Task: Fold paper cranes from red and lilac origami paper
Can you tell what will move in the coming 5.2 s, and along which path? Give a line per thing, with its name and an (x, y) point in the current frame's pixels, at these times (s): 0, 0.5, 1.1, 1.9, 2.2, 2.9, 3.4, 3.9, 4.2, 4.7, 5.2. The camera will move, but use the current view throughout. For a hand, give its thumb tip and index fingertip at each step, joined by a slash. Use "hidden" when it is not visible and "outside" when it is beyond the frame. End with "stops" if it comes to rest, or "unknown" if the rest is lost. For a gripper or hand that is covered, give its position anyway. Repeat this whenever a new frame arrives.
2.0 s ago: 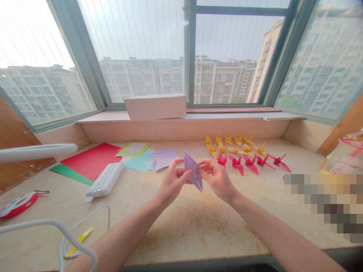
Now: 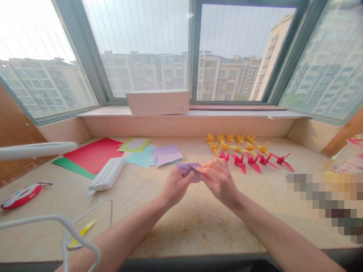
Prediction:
partly folded lilac paper crane: (191, 171) (191, 170) (193, 170) (199, 180) (198, 171) (199, 178) (197, 184) (198, 179) stops
left hand: (198, 170)/(204, 170) (196, 167)/(202, 170) (197, 168)/(203, 168) (206, 177)/(205, 186) (205, 174)/(204, 172) (200, 186)/(201, 188) (199, 188)/(202, 190) (202, 185)/(204, 187) (201, 176)/(205, 184) (199, 172)/(200, 182) (201, 173)/(203, 183)
right hand: (201, 173)/(197, 172) (201, 175)/(194, 172) (201, 167)/(200, 164) (198, 168)/(199, 173) (199, 167)/(198, 166) (200, 175)/(197, 167) (200, 178)/(198, 179) (207, 181)/(198, 181) (206, 179)/(196, 180) (203, 181)/(196, 177) (203, 176)/(197, 176)

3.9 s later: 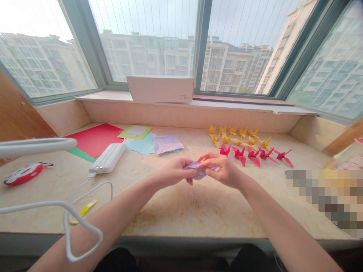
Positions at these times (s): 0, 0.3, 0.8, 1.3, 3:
left hand: (201, 174)/(203, 176) (201, 165)/(203, 173) (199, 161)/(199, 171) (201, 162)/(202, 172) (190, 164)/(191, 164)
right hand: (206, 170)/(197, 170) (205, 169)/(195, 169) (202, 170)/(195, 166) (203, 166)/(196, 165) (201, 158)/(196, 152)

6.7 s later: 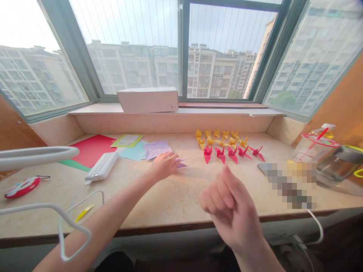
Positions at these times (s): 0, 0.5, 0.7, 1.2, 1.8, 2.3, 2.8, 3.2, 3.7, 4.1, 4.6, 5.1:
partly folded lilac paper crane: (179, 163) (173, 161) (172, 160) (175, 155) (180, 157) (174, 153) (173, 153) (181, 155) (177, 161) (176, 160) (173, 158) (180, 157)
left hand: (179, 161)/(178, 163) (174, 167)/(177, 157) (172, 166)/(176, 159) (177, 158)/(177, 159) (181, 164)/(180, 158) (179, 157)/(179, 157) (179, 159)/(175, 158) (180, 159)/(180, 159) (185, 162)/(187, 164) (184, 162)/(185, 156) (182, 164)/(184, 163) (183, 161)/(185, 162)
right hand: (227, 171)/(227, 210) (192, 144)/(196, 157) (195, 149)/(194, 153) (183, 164)/(182, 155) (189, 158)/(186, 158) (187, 158)/(185, 155) (182, 166)/(180, 160) (188, 156)/(188, 155) (185, 161)/(184, 161) (185, 161)/(185, 160) (187, 162)/(186, 161) (187, 157)/(188, 156)

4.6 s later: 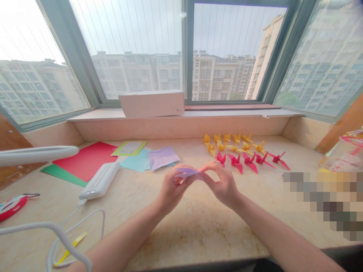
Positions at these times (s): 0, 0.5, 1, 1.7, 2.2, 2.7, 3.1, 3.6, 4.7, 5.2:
partly folded lilac paper crane: (189, 173) (197, 171) (200, 172) (194, 168) (194, 173) (187, 169) (191, 173) (197, 167) (198, 172) (195, 168)
left hand: (196, 177)/(198, 175) (197, 173)/(199, 173) (197, 173)/(195, 172) (197, 172)/(195, 169) (197, 172)/(199, 169) (191, 168)/(193, 170) (195, 169)/(196, 174) (192, 167)/(191, 168) (197, 171)/(194, 165) (196, 170)/(200, 168)
right hand: (201, 174)/(200, 173) (201, 168)/(201, 165) (194, 178)/(191, 172) (198, 167)/(200, 167) (199, 169)/(200, 170) (196, 178)/(188, 170) (195, 171)/(194, 166) (200, 164)/(198, 165) (194, 172)/(198, 174) (196, 172)/(192, 170)

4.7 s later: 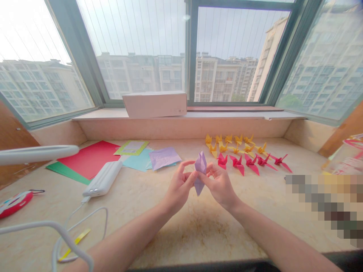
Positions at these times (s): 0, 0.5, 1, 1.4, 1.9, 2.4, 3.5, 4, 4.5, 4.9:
partly folded lilac paper crane: (200, 172) (197, 168) (196, 171) (198, 169) (200, 169) (196, 168) stops
left hand: (199, 171)/(197, 165) (198, 171)/(202, 168) (197, 171)/(200, 172) (199, 172)/(203, 169) (199, 171)/(205, 172) (197, 170)/(201, 169) (195, 170)/(197, 169) (195, 170)/(197, 171) (194, 169)/(189, 163) (194, 169)/(196, 167)
right hand: (196, 173)/(200, 174) (199, 172)/(194, 170) (197, 172)/(194, 172) (200, 168)/(201, 167) (200, 168)/(202, 168) (199, 171)/(198, 168) (200, 171)/(193, 166) (198, 171)/(195, 168) (200, 169)/(200, 159) (204, 173)/(196, 168)

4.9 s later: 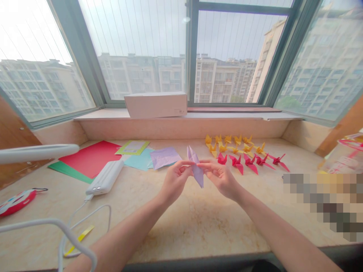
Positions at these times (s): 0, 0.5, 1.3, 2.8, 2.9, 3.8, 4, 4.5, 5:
partly folded lilac paper crane: (196, 167) (199, 165) (200, 173) (205, 146) (191, 167) (197, 167) (197, 167) (201, 169) (201, 179)
left hand: (195, 168)/(196, 166) (199, 174)/(200, 164) (199, 173)/(198, 178) (184, 158)/(187, 168) (186, 159)/(187, 170) (199, 170)/(202, 166) (200, 171)/(201, 164) (201, 174)/(200, 168) (200, 173)/(199, 173)
right hand: (204, 172)/(196, 167) (207, 170)/(201, 164) (204, 172)/(202, 175) (242, 145)/(234, 152) (201, 167)/(199, 168) (203, 171)/(197, 166) (201, 169)/(202, 157) (202, 171)/(201, 164) (205, 176)/(202, 177)

